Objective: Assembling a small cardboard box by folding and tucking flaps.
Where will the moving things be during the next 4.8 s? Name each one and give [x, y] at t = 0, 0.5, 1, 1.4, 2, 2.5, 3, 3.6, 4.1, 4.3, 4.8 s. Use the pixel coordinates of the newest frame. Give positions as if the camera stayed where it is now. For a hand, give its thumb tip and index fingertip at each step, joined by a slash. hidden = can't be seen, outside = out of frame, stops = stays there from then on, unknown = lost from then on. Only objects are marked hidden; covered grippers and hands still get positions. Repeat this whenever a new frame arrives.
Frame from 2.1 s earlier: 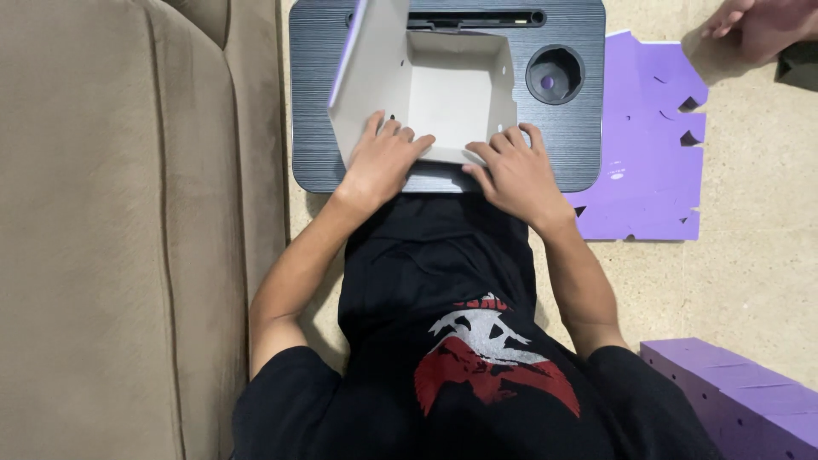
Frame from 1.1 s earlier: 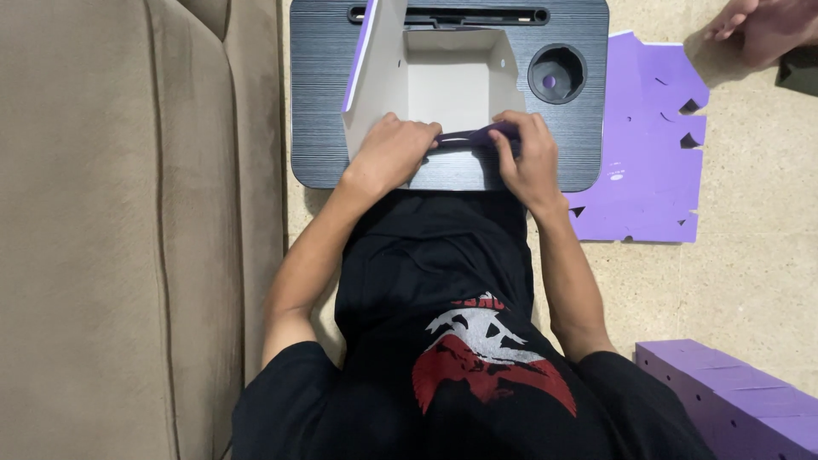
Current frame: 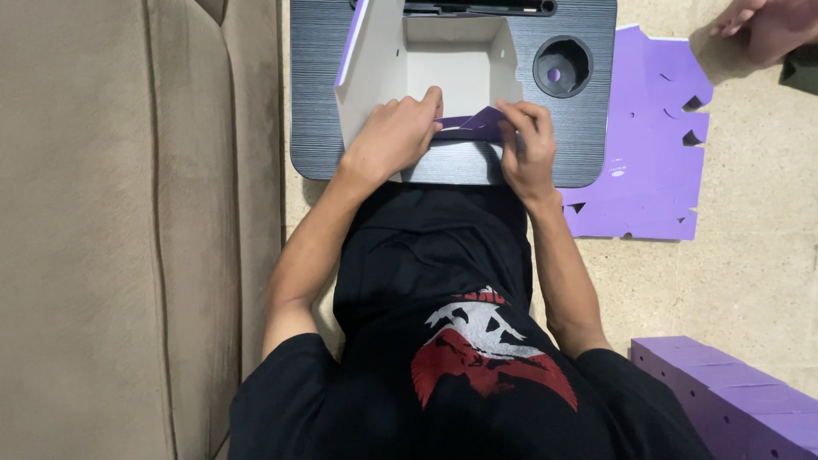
left hand: [437, 127]/[433, 111] [441, 114]/[437, 106] [442, 107]/[440, 102] [440, 107]/[439, 100] [443, 113]/[438, 109] [450, 115]/[455, 96] [377, 176]/[412, 152] [420, 154]/[433, 131] [414, 108]/[389, 88] [413, 96]/[383, 97] [418, 87]/[383, 112]
right hand: [506, 119]/[499, 101] [519, 107]/[512, 96] [516, 107]/[521, 94] [511, 107]/[503, 99] [500, 118]/[483, 110] [491, 106]/[474, 100] [506, 104]/[483, 98] [491, 129]/[486, 128] [488, 113]/[469, 101] [493, 110]/[473, 101] [495, 99]/[476, 94]

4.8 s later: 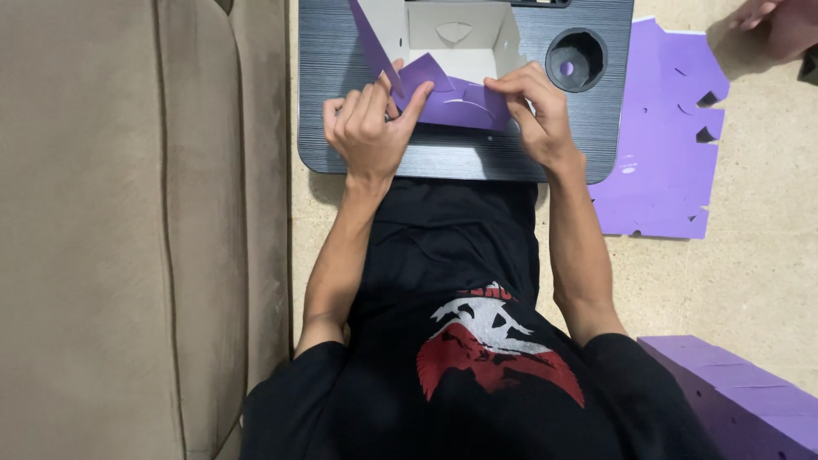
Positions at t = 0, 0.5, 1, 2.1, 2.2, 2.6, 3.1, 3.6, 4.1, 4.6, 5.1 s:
small purple cardboard box with white interior: [454, 66] [453, 67] [455, 62] [469, 78] [466, 77] [468, 76] [477, 83] [472, 80] [474, 87] [475, 80] [474, 74]
left hand: [430, 81]/[394, 106] [429, 83]/[398, 99] [429, 91]/[396, 98] [421, 79]/[416, 50] [417, 68]/[415, 36] [420, 66]/[418, 27] [425, 69]/[435, 38] [423, 58]/[436, 40] [420, 65]/[402, 57] [391, 42]/[382, 45] [405, 52]/[411, 50]
right hand: [507, 94]/[488, 88] [510, 98]/[489, 85] [511, 92]/[491, 79] [433, 135]/[431, 121] [428, 144]/[423, 125] [533, 84]/[539, 61] [538, 84]/[543, 52] [527, 79]/[546, 52] [560, 71]/[575, 55] [591, 57]/[597, 31] [599, 69]/[571, 34]

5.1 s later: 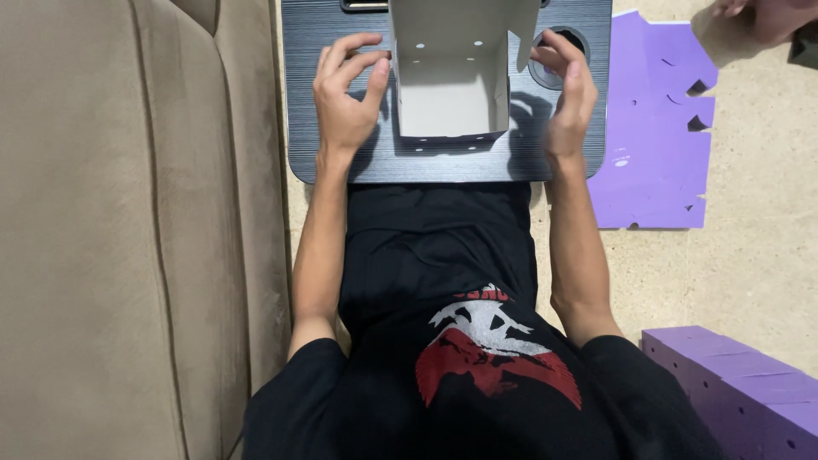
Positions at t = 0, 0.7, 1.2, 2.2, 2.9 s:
left hand: [384, 62]/[391, 59] [398, 89]/[395, 89] [391, 89]/[392, 84] [414, 130]/[402, 77] [418, 137]/[411, 105]
right hand: [577, 67]/[548, 35] [553, 79]/[553, 29] [551, 90]/[521, 58] [498, 122]/[500, 103] [499, 126]/[500, 121]

